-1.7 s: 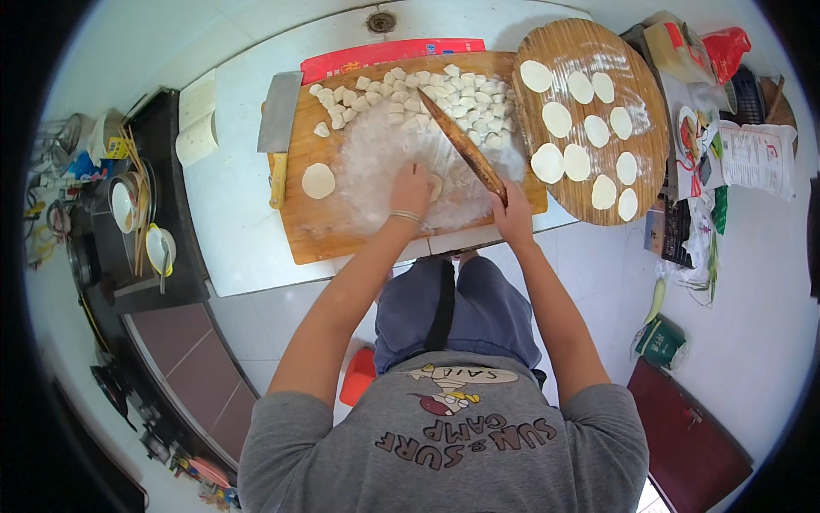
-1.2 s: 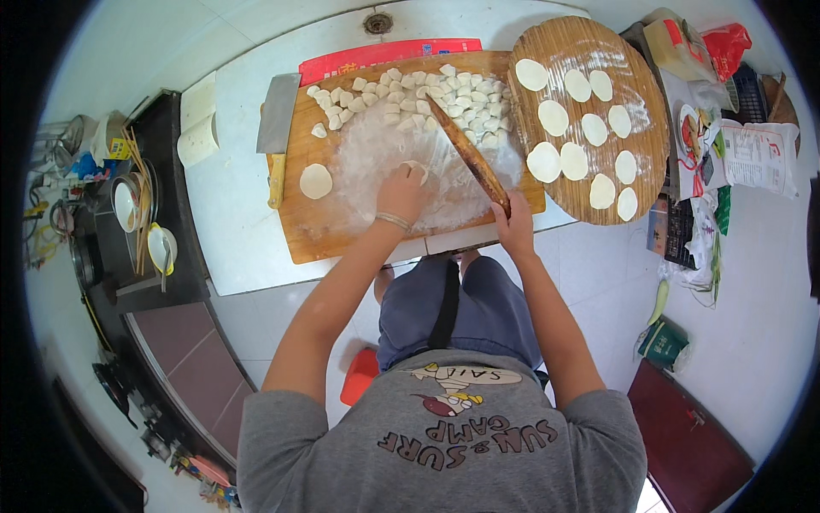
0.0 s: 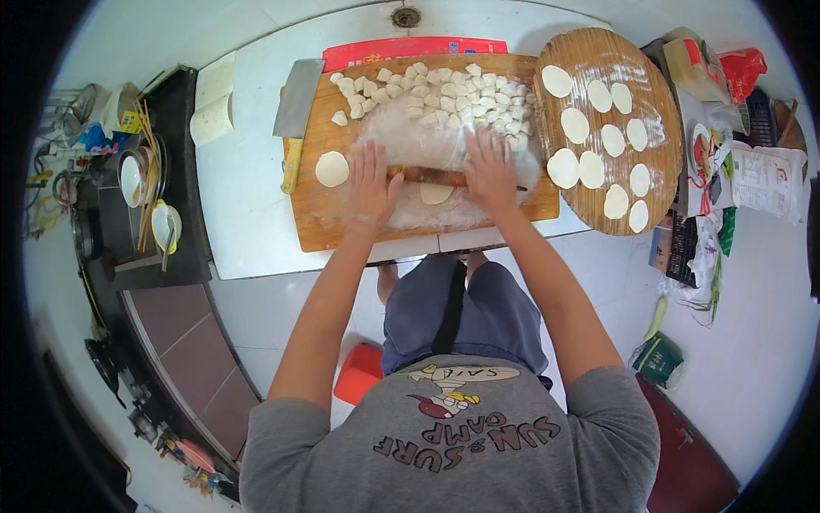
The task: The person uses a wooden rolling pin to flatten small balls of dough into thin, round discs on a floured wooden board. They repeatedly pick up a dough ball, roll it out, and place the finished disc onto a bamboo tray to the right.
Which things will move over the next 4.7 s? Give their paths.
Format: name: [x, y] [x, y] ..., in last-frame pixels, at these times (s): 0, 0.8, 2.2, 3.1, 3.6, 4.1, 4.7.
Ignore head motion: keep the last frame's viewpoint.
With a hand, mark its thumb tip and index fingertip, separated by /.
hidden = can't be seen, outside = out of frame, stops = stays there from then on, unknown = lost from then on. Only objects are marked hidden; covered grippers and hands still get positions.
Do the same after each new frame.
wooden rolling pin: [438, 177] [437, 172] [443, 189] [484, 159] [444, 180] [439, 174] [467, 156]
left hand: [400, 180]/[381, 146] [411, 203]/[406, 180] [413, 184]/[404, 153] [431, 187]/[424, 183] [408, 172]/[398, 142] [403, 186]/[393, 166] [418, 189]/[409, 182]
right hand: [465, 169]/[469, 137] [482, 207]/[487, 190] [474, 203]/[482, 173] [509, 212]/[520, 199] [469, 191]/[478, 173] [483, 214]/[490, 199] [495, 209]/[502, 197]

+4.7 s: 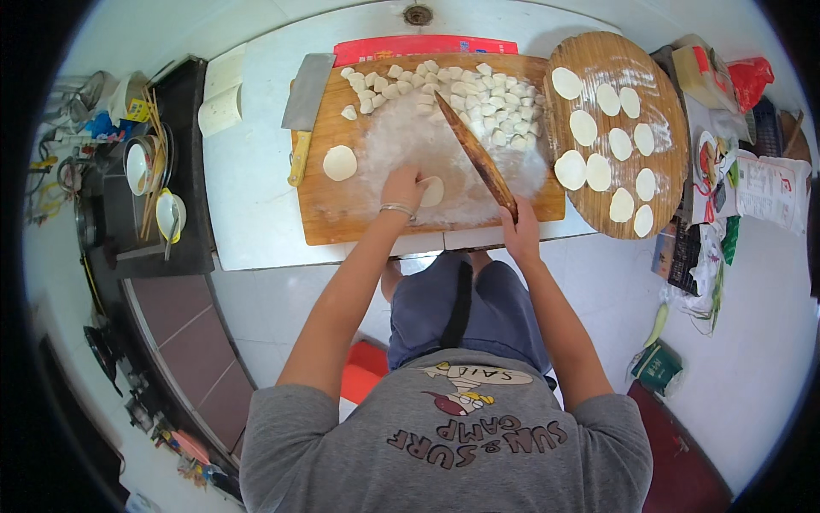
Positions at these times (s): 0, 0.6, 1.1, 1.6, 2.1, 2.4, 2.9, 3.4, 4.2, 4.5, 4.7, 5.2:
wooden rolling pin: [477, 154] [466, 156] [487, 153] [489, 155] [493, 152] [493, 156] [464, 179] [456, 198] [475, 162] [483, 161] [459, 200] [460, 175]
flat dough disc: [430, 191] [347, 201] stops
piece of white dough: [348, 113] [342, 111] [452, 172] [460, 173] [461, 179] [462, 183] [464, 190] [464, 190] [466, 192] [468, 192] [462, 187] [462, 187]
left hand: [426, 185]/[417, 178] [360, 117]/[348, 103] [459, 193]/[458, 182] [462, 193]/[464, 180] [493, 189]/[483, 152] [482, 174]/[461, 139] [433, 169]/[421, 136] [427, 202]/[415, 166] [466, 192]/[458, 173] [459, 197]/[460, 177] [424, 200]/[414, 168] [428, 172]/[417, 138]
right hand: [502, 208]/[510, 196] [496, 209]/[505, 196] [509, 210]/[516, 198] [511, 212]/[519, 200] [518, 208]/[528, 195] [520, 209]/[531, 196] [494, 200]/[502, 173] [494, 212]/[501, 181] [503, 211]/[500, 209] [516, 208]/[520, 196] [494, 214]/[497, 194] [495, 171]/[501, 141]

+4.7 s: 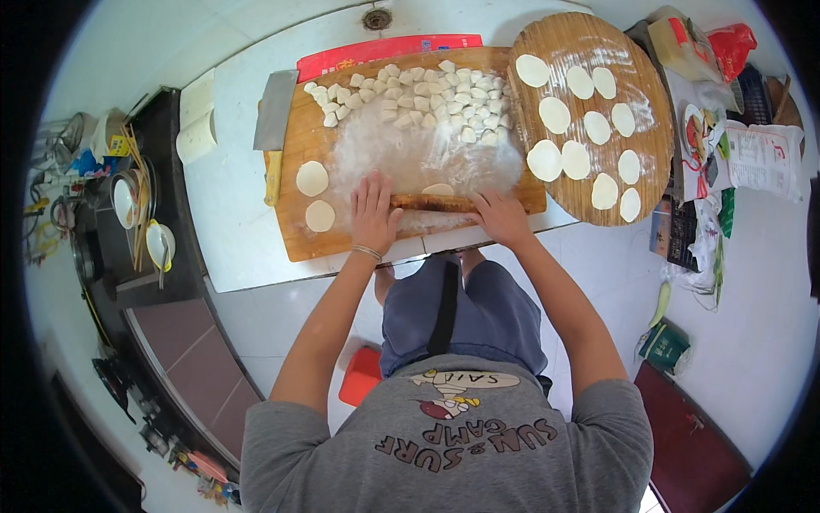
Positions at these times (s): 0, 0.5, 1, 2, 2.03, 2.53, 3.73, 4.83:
wooden rolling pin: [436, 203] [434, 177] [437, 190] [479, 151] [480, 151] [476, 152] [425, 175] [426, 204]
piece of white dough: [438, 191] [438, 191] [438, 191] [438, 195] [434, 192] [417, 152] [424, 187] [424, 187]
left hand: [400, 206]/[387, 175] [401, 178]/[386, 145] [402, 192]/[387, 157] [432, 189]/[427, 186] [429, 184]/[424, 181] [429, 173]/[409, 138] [388, 158]/[367, 129] [397, 209]/[377, 179]
right hand: [473, 213]/[475, 193] [469, 170]/[472, 138] [476, 184]/[483, 155] [506, 212]/[515, 200] [506, 212]/[515, 200] [507, 213]/[515, 201] [455, 197]/[462, 174] [461, 202]/[456, 171]

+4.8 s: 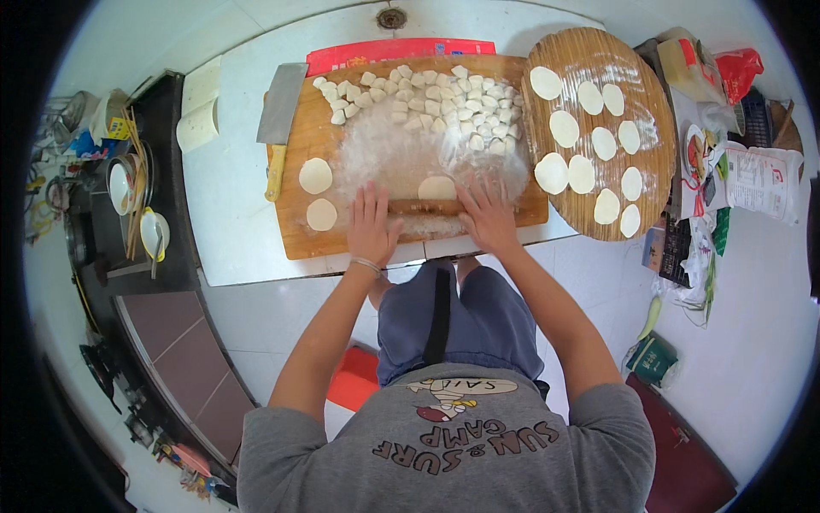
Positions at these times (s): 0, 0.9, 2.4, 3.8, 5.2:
wooden rolling pin: [429, 208] [455, 153] [443, 162] [452, 144] [465, 154]
piece of white dough: [437, 190] [438, 177] [430, 191] [324, 147] [324, 147]
left hand: [399, 211]/[381, 179] [445, 197]/[425, 162] [436, 207]/[423, 176] [351, 123]/[337, 117] [461, 177]/[444, 145]
right hand: [464, 207]/[461, 176] [495, 202]/[503, 183] [491, 207]/[499, 192] [485, 196]/[498, 187] [492, 210]/[507, 203]

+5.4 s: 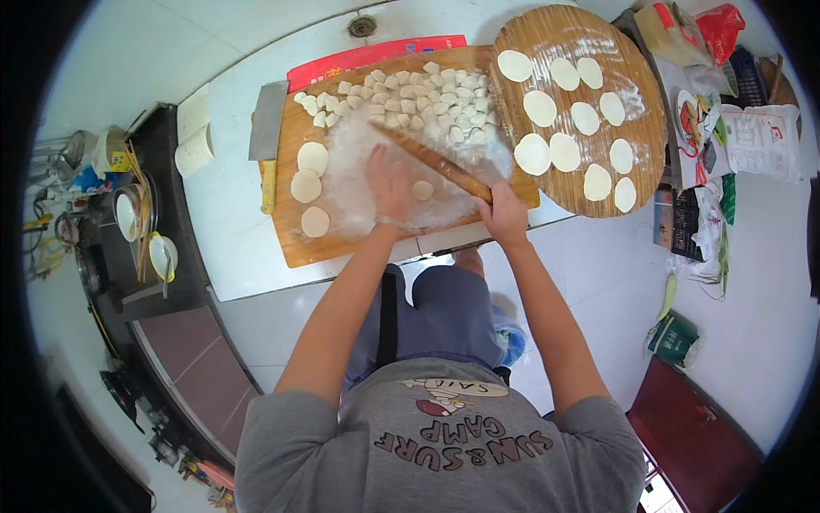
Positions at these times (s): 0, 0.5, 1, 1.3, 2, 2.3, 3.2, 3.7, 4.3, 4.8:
wooden rolling pin: [436, 162] [421, 185] [419, 197] [419, 163] [422, 185] [412, 194] [424, 166] [460, 144] [467, 148] [484, 149]
piece of white dough: [422, 190] [422, 190] [422, 190] [422, 190] [422, 190] [422, 190] [422, 190] [431, 199] [361, 164] [356, 164]
left hand: [406, 168]/[384, 146] [395, 186]/[384, 156] [396, 196]/[385, 165] [407, 179]/[388, 157] [397, 193]/[380, 159] [391, 208]/[370, 177] [410, 203]/[402, 175] [430, 186]/[426, 181] [358, 158]/[342, 142] [451, 162]/[428, 124]
right hand: [471, 201]/[487, 189] [451, 188]/[459, 154] [454, 193]/[457, 163] [457, 196]/[464, 178] [451, 187]/[457, 156] [446, 187]/[445, 154] [468, 195]/[473, 175] [486, 199]/[496, 187] [487, 204]/[498, 193] [498, 212]/[510, 200]

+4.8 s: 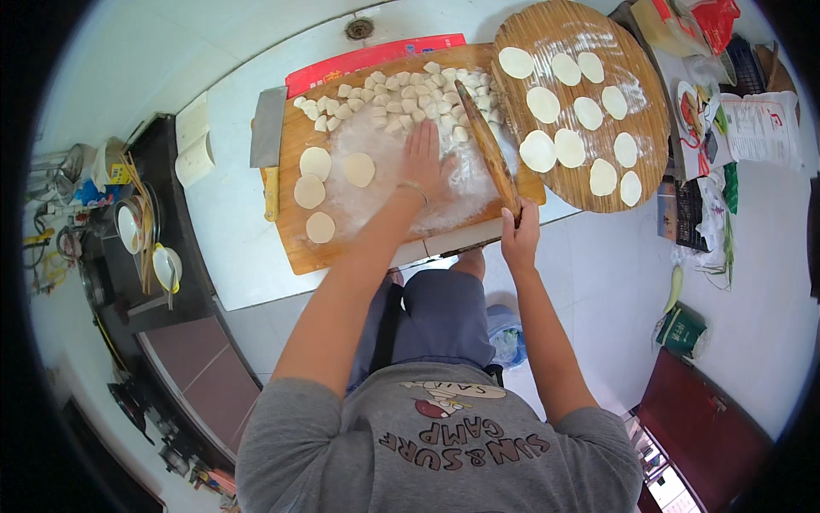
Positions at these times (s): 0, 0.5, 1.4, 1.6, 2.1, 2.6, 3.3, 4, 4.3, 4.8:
wooden rolling pin: [488, 147] [485, 155] [479, 149] [487, 150] [479, 136] [443, 132] [451, 143] [446, 163] [413, 191] [416, 175]
piece of white dough: [359, 169] [359, 169] [359, 169] [359, 169] [359, 169] [359, 169] [413, 188] stops
left hand: [455, 162]/[431, 125] [436, 199]/[434, 161] [466, 223]/[458, 184] [444, 216]/[426, 175] [394, 228]/[354, 212] [404, 207]/[383, 176] [424, 212]/[420, 173] [402, 197]/[386, 160] [382, 197]/[359, 166] [382, 176]/[361, 144]
right hand: [505, 211]/[516, 198] [502, 214]/[514, 202] [498, 213]/[510, 199] [503, 214]/[515, 201] [495, 185]/[508, 172] [453, 193]/[460, 175] [473, 204]/[481, 181] [483, 208]/[490, 183] [444, 187]/[442, 154] [445, 160]/[447, 128]

